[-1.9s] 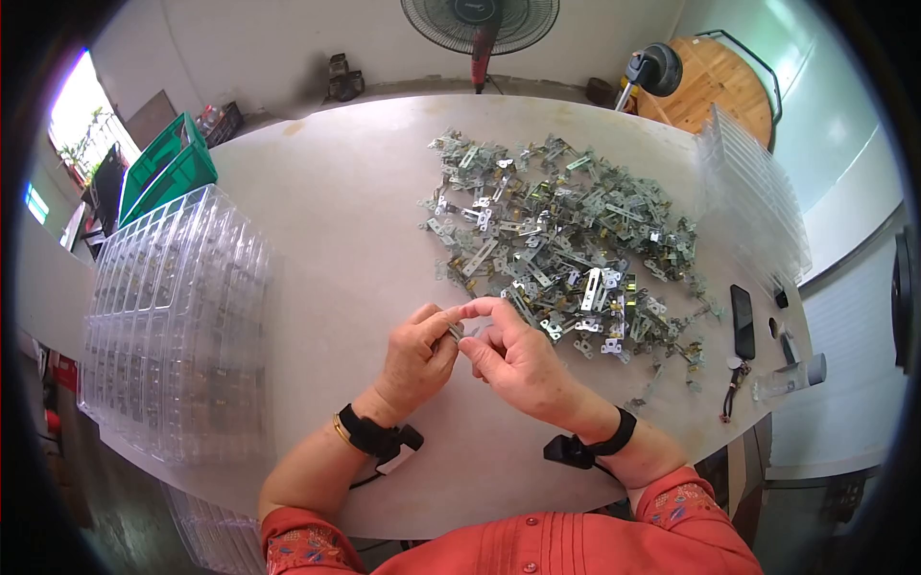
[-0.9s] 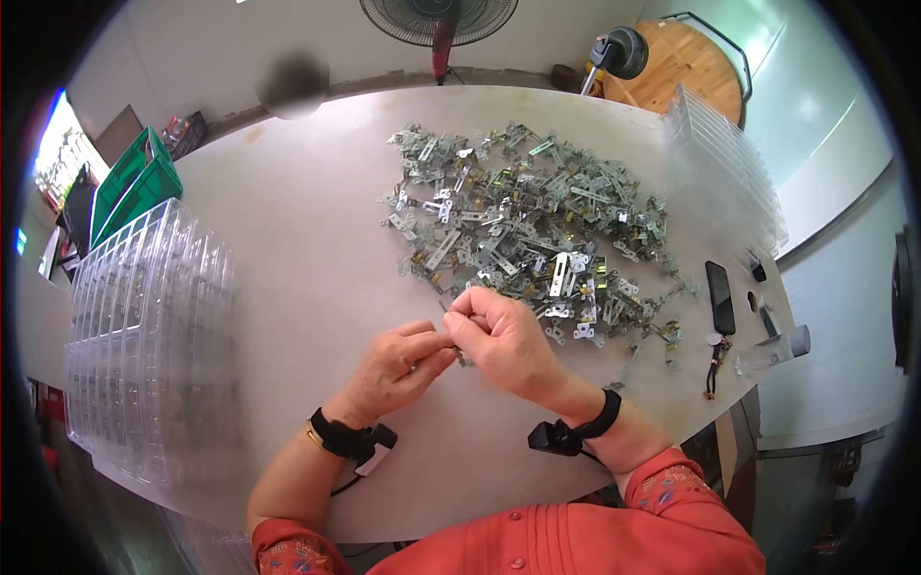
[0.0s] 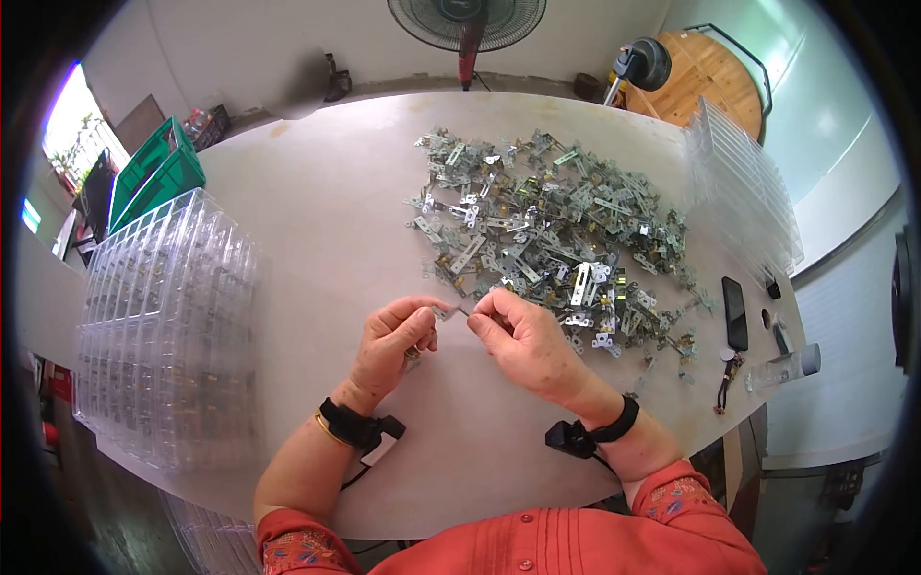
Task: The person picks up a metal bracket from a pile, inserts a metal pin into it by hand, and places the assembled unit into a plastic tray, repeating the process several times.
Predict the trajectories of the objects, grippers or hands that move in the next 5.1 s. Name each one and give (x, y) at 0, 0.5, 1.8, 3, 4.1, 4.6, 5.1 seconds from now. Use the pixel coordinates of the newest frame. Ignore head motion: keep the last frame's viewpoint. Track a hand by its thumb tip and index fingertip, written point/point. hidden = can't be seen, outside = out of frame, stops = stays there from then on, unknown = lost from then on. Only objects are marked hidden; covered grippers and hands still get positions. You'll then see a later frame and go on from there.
thin metal pin: (465, 312) (469, 316) (494, 317) (477, 347) (455, 384) (453, 393) (452, 391)
slotted metal bracket: (427, 331) (474, 337) (477, 346) (480, 331) (391, 288) stops
left hand: (421, 308)/(444, 306) (459, 343)/(471, 332) (467, 341)/(465, 340) (465, 344)/(465, 333) (384, 278)/(397, 290) (396, 294)/(381, 291) (394, 295)/(380, 291)
right hand: (475, 321)/(481, 324) (490, 331)/(471, 321) (501, 328)/(498, 328) (488, 349)/(489, 349) (469, 391)/(472, 397) (466, 399)/(470, 401) (465, 398)/(468, 400)

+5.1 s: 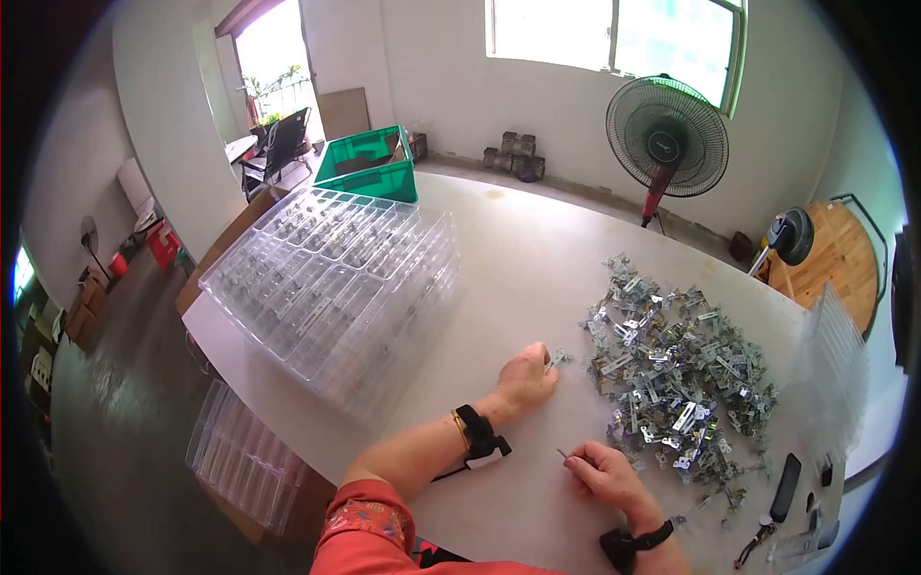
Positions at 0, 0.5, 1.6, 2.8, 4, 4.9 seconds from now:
thin metal pin: (563, 454) (564, 453) (568, 455) (552, 508) stops
slotted metal bracket: (554, 361) (559, 348) (346, 317) hidden hidden hidden
left hand: (553, 368)/(542, 361) (550, 361)/(542, 355) (337, 319)/(330, 317) (632, 399)/(626, 393) (628, 404)/(615, 400) (630, 413)/(611, 406)
right hand: (570, 463)/(569, 467) (571, 462)/(569, 467) (577, 463)/(574, 469) (567, 511)/(562, 509) stops

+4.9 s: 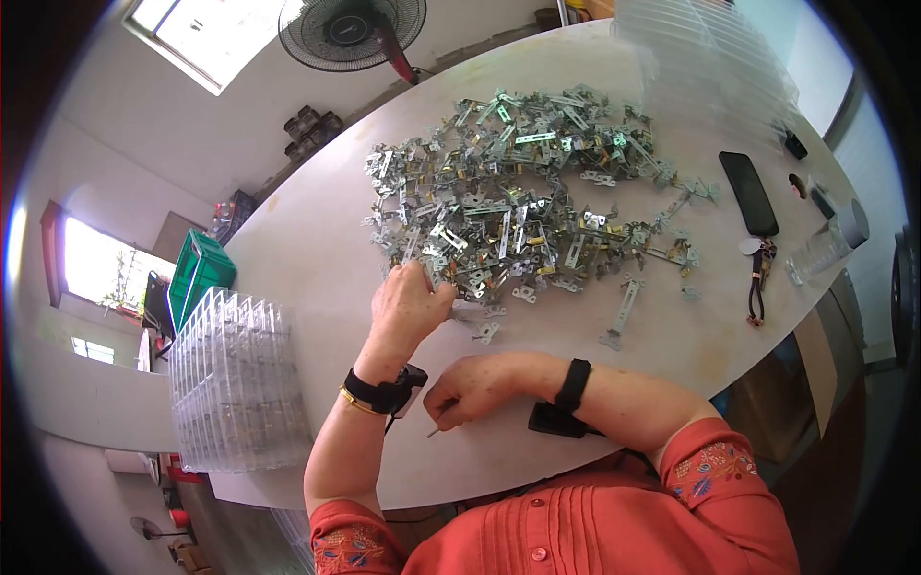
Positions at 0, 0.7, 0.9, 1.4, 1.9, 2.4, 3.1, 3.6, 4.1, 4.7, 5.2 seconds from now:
thin metal pin: (433, 433) (431, 431) (432, 431) (431, 429) (429, 428) (416, 408) (403, 328) (407, 325) (405, 324) (412, 307) (411, 321)
slotted metal bracket: hidden (428, 274) (428, 273) (423, 272) (403, 294) (381, 313) (395, 322) (399, 321) (407, 328) (396, 322) (395, 323)
left hand: (442, 286)/(422, 295) (430, 277)/(411, 295) (433, 277)/(417, 293) (426, 276)/(410, 290) (390, 279)/(394, 289) (368, 308)/(386, 306) (377, 316)/(390, 328) (382, 317)/(393, 327) (401, 330)/(403, 336) (383, 322)/(396, 334) (375, 320)/(387, 330)
right hand: (447, 426)/(451, 423) (445, 425)/(450, 423) (445, 425)/(450, 423) (444, 423)/(448, 420) (441, 422)/(446, 419) (426, 404)/(435, 407) (411, 335)/(415, 344) (414, 332)/(417, 339) (411, 333)/(415, 327) (417, 319)/(421, 320) (419, 330)/(422, 332)

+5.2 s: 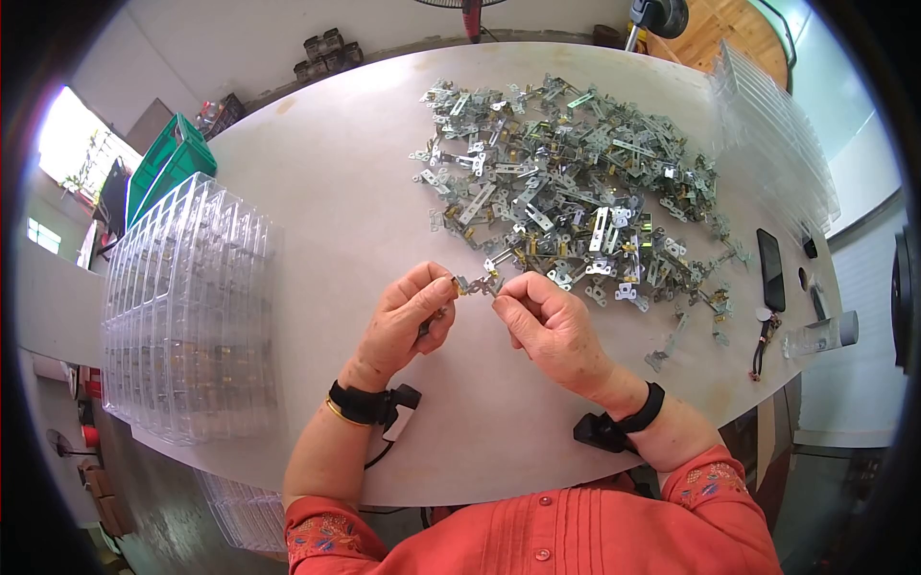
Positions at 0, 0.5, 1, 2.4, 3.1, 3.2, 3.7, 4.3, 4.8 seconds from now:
thin metal pin: (491, 292) (488, 292) (488, 290) (466, 274) (451, 259) (451, 266) (455, 276) (451, 275) (461, 265)
slotted metal bracket: (466, 287) (464, 289) (477, 300) (433, 260) (438, 288) (437, 289) (439, 294) (447, 310) (434, 299)
left hand: (442, 277)/(451, 294) (440, 279)/(443, 295) (459, 293)/(458, 308) (407, 262)/(429, 227) (420, 268)/(451, 267) (423, 270)/(451, 270) (437, 278)/(455, 278) (469, 310)/(477, 302) (420, 275)/(448, 275)
right hand: (500, 305)/(499, 308) (498, 304)/(499, 307) (503, 298)/(491, 296) (486, 266)/(480, 271) (469, 270)/(473, 265) (469, 275)/(474, 270) (474, 281)/(481, 273) (471, 281)/(472, 280) (480, 275)/(483, 275)

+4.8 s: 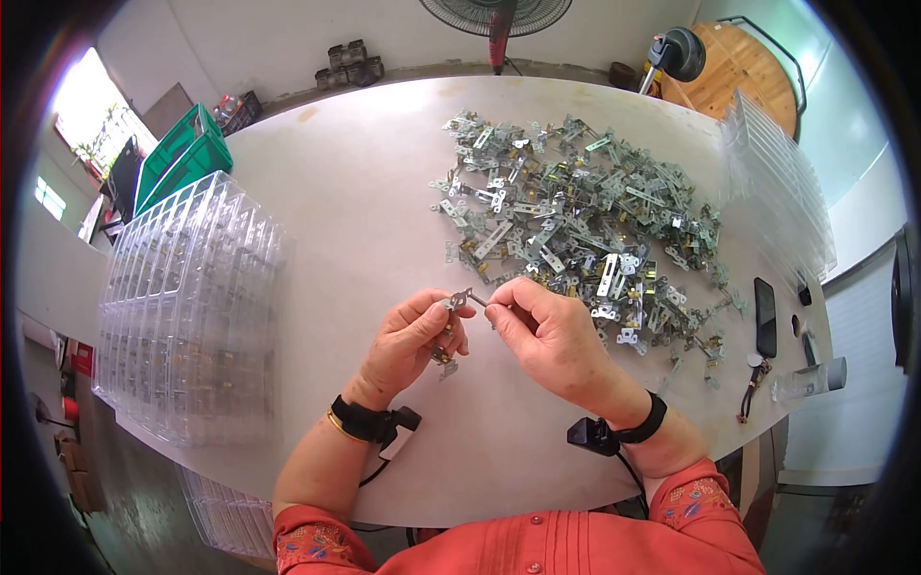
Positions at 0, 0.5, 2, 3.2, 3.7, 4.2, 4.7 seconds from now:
thin metal pin: (479, 300) (480, 309) (499, 285) (486, 307) (483, 318) (441, 395) (436, 416)
slotted metal bracket: (449, 331) (458, 339) (488, 320) (475, 299) (483, 303) (416, 266) (411, 273)
left hand: (437, 306)/(464, 308) (460, 324)/(479, 319) (462, 321)/(488, 312) (476, 327)/(461, 300) (474, 329)/(461, 305) (409, 273)/(409, 276) (412, 286)/(398, 295)
right hand: (497, 312)/(499, 312) (502, 315)/(507, 314) (513, 295)/(517, 296) (497, 319)/(507, 317) (497, 323)/(507, 319) (460, 397)/(465, 392) (450, 417)/(455, 416)

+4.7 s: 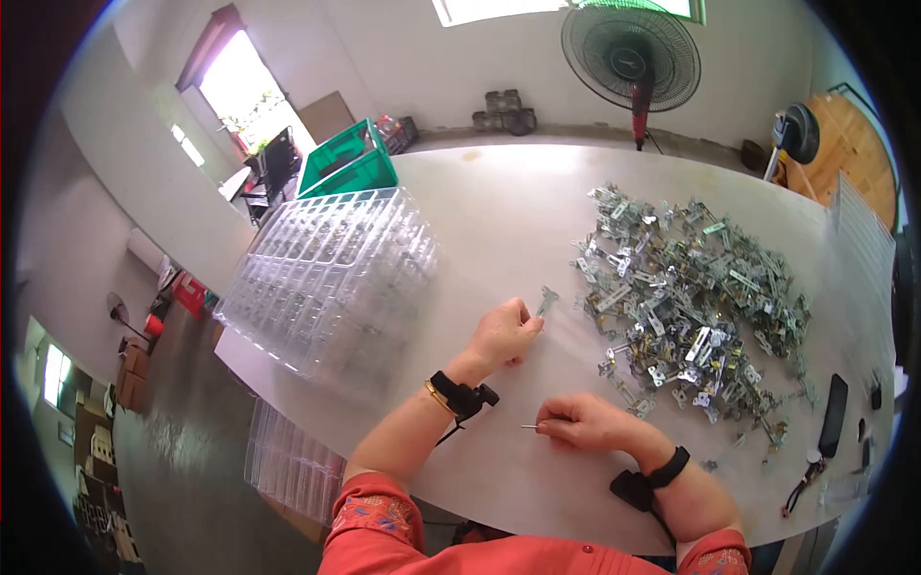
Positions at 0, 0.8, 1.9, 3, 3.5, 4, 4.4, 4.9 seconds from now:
thin metal pin: (528, 425) (532, 423) (531, 423) hidden (557, 344) stops
slotted metal bracket: (543, 308) (464, 226) hidden (351, 245) stops
left hand: (541, 318)/(527, 324) (454, 243)/(440, 248) (371, 223)/(358, 223) (577, 335)/(575, 343) (553, 323)/(553, 332) stops
right hand: (540, 428)/(543, 431) (544, 424)/(544, 430) (544, 423)/(544, 430) (572, 352)/(568, 359) (401, 556)/(373, 536) (341, 557)/(325, 547) (363, 537)/(340, 516) (365, 568)/(350, 565)

